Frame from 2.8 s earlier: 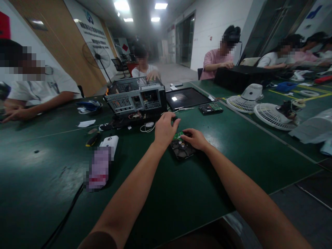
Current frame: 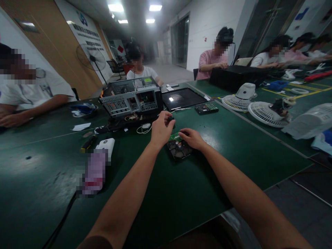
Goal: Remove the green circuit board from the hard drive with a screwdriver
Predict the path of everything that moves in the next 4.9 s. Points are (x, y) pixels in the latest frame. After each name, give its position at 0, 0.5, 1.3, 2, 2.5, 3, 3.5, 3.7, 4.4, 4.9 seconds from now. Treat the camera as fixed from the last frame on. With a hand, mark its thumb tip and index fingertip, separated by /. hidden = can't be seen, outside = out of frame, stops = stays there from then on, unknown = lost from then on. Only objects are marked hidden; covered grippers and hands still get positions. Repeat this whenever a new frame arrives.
right hand: (179, 133)/(179, 132) (207, 126)/(208, 126) (188, 128)/(188, 129) (180, 132)/(180, 131) (179, 136)/(183, 136) (178, 136)/(182, 135) (168, 146)/(175, 140) (165, 153)/(173, 139) (186, 154)/(177, 142) (184, 154)/(177, 142)

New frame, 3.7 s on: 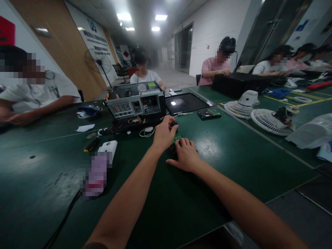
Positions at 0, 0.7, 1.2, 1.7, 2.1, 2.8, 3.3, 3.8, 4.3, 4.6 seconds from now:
left hand: (176, 126)/(175, 121) (177, 125)/(175, 120) (177, 126)/(176, 121) (177, 126)/(176, 121) (177, 126)/(177, 121) (178, 126)/(177, 121) (172, 124)/(177, 119) (176, 125)/(173, 122) (169, 123)/(173, 118) (174, 124)/(175, 120)
right hand: (168, 158)/(175, 144) (188, 160)/(179, 147) (187, 160)/(179, 147) (187, 160)/(179, 147) (187, 160)/(179, 147) (187, 159)/(179, 147) (191, 153)/(178, 145) (177, 158)/(178, 144) (180, 157)/(178, 144) (180, 156)/(178, 144)

